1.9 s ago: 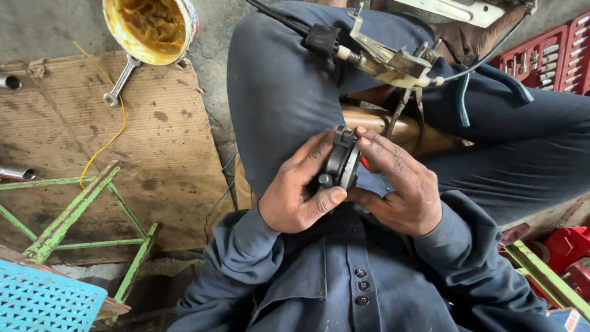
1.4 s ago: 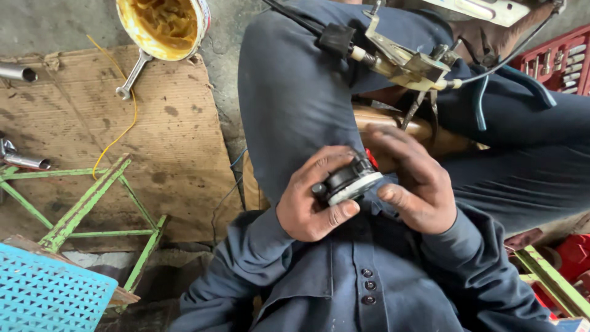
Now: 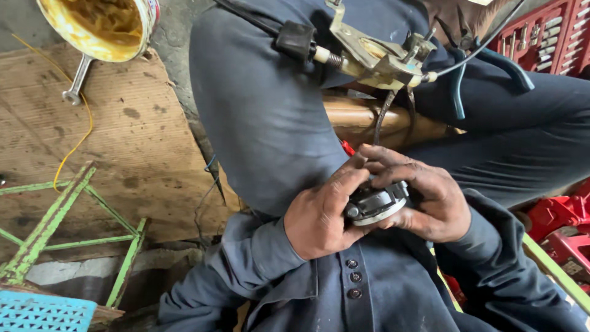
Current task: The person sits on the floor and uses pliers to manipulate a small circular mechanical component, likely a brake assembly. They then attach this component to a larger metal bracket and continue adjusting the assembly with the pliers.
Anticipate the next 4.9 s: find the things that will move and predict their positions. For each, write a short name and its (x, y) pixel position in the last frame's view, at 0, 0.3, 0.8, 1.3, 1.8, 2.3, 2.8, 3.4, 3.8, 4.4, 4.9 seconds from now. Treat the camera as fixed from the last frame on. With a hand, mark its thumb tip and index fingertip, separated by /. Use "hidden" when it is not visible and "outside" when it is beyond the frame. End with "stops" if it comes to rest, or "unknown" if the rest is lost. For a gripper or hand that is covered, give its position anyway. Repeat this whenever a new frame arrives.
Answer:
black gear motor with silver body: (373, 200) (366, 186) (355, 161) (309, 228) (304, 238) (323, 223) (309, 206) (320, 227) (308, 221) (313, 206) (320, 230)
round silver metal cover: (381, 214) (373, 198) (362, 171) (310, 189) (309, 201) (340, 184) (327, 165) (335, 195) (317, 196) (320, 175) (342, 199)
left hand: (378, 222)/(360, 169) (366, 210)/(353, 161) (361, 190)/(343, 152) (287, 153)/(345, 174) (294, 157)/(345, 192) (318, 172)/(334, 157) (305, 144)/(336, 164) (334, 213)/(324, 173) (312, 197)/(307, 167) (310, 176)/(308, 155) (342, 210)/(328, 179)
right hand: (389, 221)/(378, 183) (368, 209)/(375, 171) (353, 188)/(360, 147) (359, 258)/(348, 205) (355, 281)/(346, 226) (371, 208)/(371, 143) (377, 209)/(363, 149) (435, 114)/(452, 112) (546, 117)/(552, 118) (512, 118)/(518, 112) (492, 184)/(492, 169)

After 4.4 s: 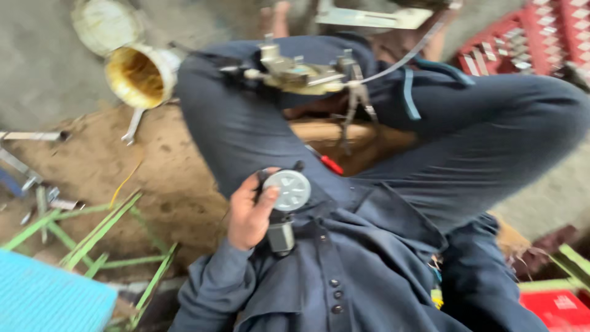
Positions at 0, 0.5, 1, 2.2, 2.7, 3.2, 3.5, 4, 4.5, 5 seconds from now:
black gear motor with silver body: (281, 217) (272, 239) (282, 232) (291, 266) (285, 261) (280, 246) (271, 241) (256, 223) (235, 230) (235, 230)
round silver metal cover: (287, 190) (297, 205) (319, 217) (328, 245) (322, 237) (310, 228) (309, 213) (323, 210) (298, 239) (278, 211)
ball-peen hammer: hidden hidden (423, 242) (429, 246) (406, 237) (356, 220) (370, 239) stops
left hand: (275, 189)/(278, 174) (293, 213)/(287, 190) (304, 218)/(302, 206) (314, 253)/(303, 231) (313, 249)/(295, 226) (282, 232)/(283, 214) (286, 235)/(284, 206) (255, 218)/(255, 198) (298, 231)/(308, 205) (273, 214)/(279, 182)
right hand: (482, 132)/(488, 126) (467, 195)/(467, 181) (422, 272)/(425, 247) (423, 273)/(431, 262) (406, 256)/(414, 235) (340, 265)/(346, 216) (305, 243)/(312, 196) (330, 237)/(342, 185) (319, 268)/(316, 216) (414, 98)/(440, 85)

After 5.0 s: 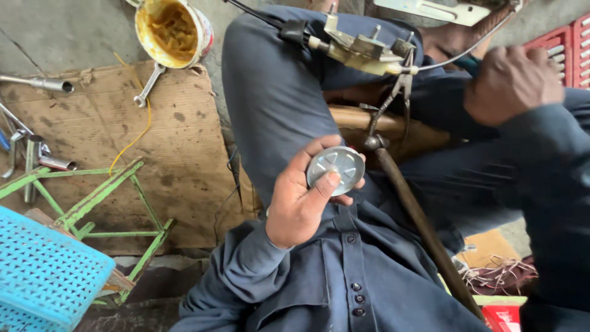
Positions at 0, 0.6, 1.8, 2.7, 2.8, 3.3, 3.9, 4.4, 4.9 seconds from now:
black gear motor with silver body: (315, 171) (315, 171) (315, 171) (315, 171) (315, 171) (315, 171) (315, 171) (316, 180) (317, 187)
round silver metal cover: (336, 171) (347, 173) (352, 198) (335, 190) (339, 190) (352, 207) (344, 190) (337, 176) (385, 171)
teal-handled needle-nose pliers: (466, 62) (418, 181) (433, 189) (431, 196) (425, 196) (435, 201) (425, 177) (436, 75) (432, 83)
left hand: (334, 172)/(338, 142) (344, 176)/(352, 149) (350, 205)/(357, 176) (334, 194)/(333, 164) (341, 197)/(342, 168) (353, 213)/(355, 180) (344, 195)/(346, 165) (338, 177)/(335, 159) (320, 198)/(294, 159)
right hand: (468, 87)/(497, 77) (445, 195)/(450, 186) (485, 202)/(476, 186) (467, 213)/(469, 188) (459, 211)/(470, 191) (477, 203)/(475, 177) (482, 189)/(476, 156) (422, 136)/(432, 111) (401, 174)/(388, 156)

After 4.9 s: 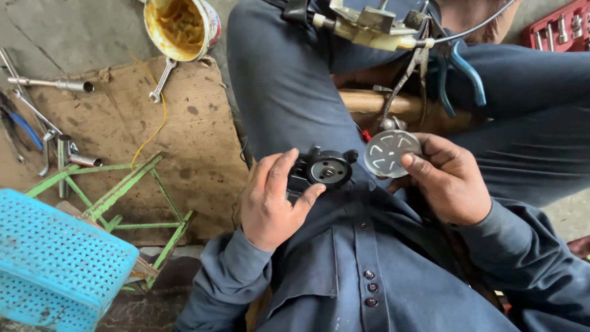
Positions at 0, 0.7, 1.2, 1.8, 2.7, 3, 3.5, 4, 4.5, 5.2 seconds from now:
black gear motor with silver body: (312, 175) (308, 180) (299, 162) (316, 173) (319, 171) (326, 169) (322, 164) (321, 163) (328, 158) (339, 169)
round silver metal cover: (392, 154) (339, 158) (329, 158) (340, 179) (345, 176) (350, 178) (345, 170) (350, 168) (357, 168) (344, 175)
left hand: (322, 185)/(292, 147) (330, 190)/(296, 165) (328, 165)/(288, 136) (342, 188)/(322, 153) (344, 186)/(326, 150) (347, 187)/(328, 150) (346, 181)/(326, 146) (314, 179)/(330, 141) (325, 172)/(329, 139) (328, 167)/(363, 152)
right hand: (408, 157)/(394, 138) (334, 190)/(333, 157) (336, 185)/(352, 132) (353, 179)/(353, 155) (359, 179)/(364, 159) (366, 179)/(372, 168) (365, 166)/(364, 153) (332, 189)/(361, 142) (346, 179)/(373, 148) (367, 174)/(372, 148)

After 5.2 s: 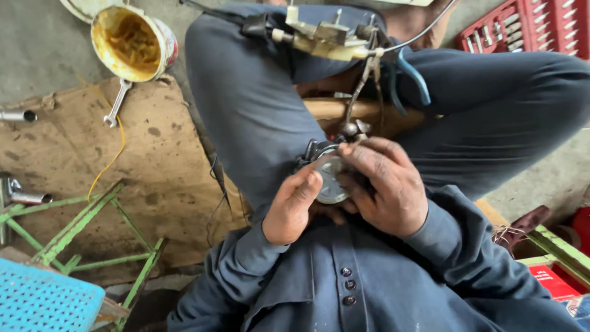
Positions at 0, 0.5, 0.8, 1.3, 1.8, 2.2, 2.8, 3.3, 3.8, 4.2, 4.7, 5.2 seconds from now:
round silver metal cover: (330, 178) (299, 147) (305, 137) (339, 150) (338, 160) (328, 160) (324, 165) (320, 176) (325, 201) (323, 193) (317, 175) (311, 185)
teal-handled needle-nose pliers: (395, 61) (403, 55) (408, 104) (391, 198) (392, 209) (391, 208) (387, 210) (384, 215) (388, 229) (390, 222) (385, 216) (380, 225)
left hand: (314, 172)/(345, 155) (259, 149)/(310, 123) (306, 143)/(320, 120) (340, 160)/(355, 130) (343, 168)/(355, 149) (333, 165)/(343, 147) (320, 169)/(347, 154) (331, 175)/(347, 161) (323, 198)/(355, 178) (333, 191)/(355, 168) (331, 178)/(341, 160) (323, 191)/(337, 180)
right hand: (352, 176)/(355, 150) (399, 96)/(411, 79) (429, 144)/(431, 126) (407, 254)/(380, 229) (411, 261)/(391, 241) (413, 256)/(395, 242) (404, 254)/(399, 242) (400, 262)/(396, 249) (406, 271)/(410, 262) (407, 269)/(409, 258) (405, 263)/(397, 258) (391, 267)/(388, 262)

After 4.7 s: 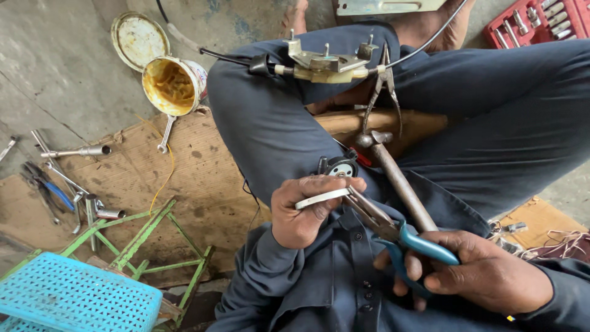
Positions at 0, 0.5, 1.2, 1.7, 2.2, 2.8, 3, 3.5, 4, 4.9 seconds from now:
black gear motor with silver body: (333, 171) (333, 171) (333, 171) (333, 171) (333, 171) (333, 171) (333, 171) (329, 185) (318, 186) (315, 181)
round silver metal cover: (323, 198) (322, 207) (321, 176) (329, 183) (334, 185) (356, 194) (363, 195) (350, 181) (342, 194) (332, 192)
teal-handled needle-nose pliers: (395, 235) (399, 242) (404, 192) (398, 188) (406, 181) (397, 96) stops
left hand: (338, 200)/(343, 183) (334, 212)/(346, 201) (317, 184)/(323, 146) (330, 191)/(335, 152) (337, 193)/(339, 158) (341, 194)/(337, 181) (345, 192)/(312, 158) (342, 206)/(317, 163) (336, 211)/(319, 180) (316, 205)/(320, 185)
right hand: (425, 283)/(416, 276) (419, 285)/(415, 280) (420, 224)/(421, 192) (420, 218)/(419, 189) (430, 206)/(433, 183) (395, 196)/(351, 183) (386, 213)/(366, 186) (341, 197)/(353, 154) (359, 198)/(356, 158) (352, 194)/(353, 175)

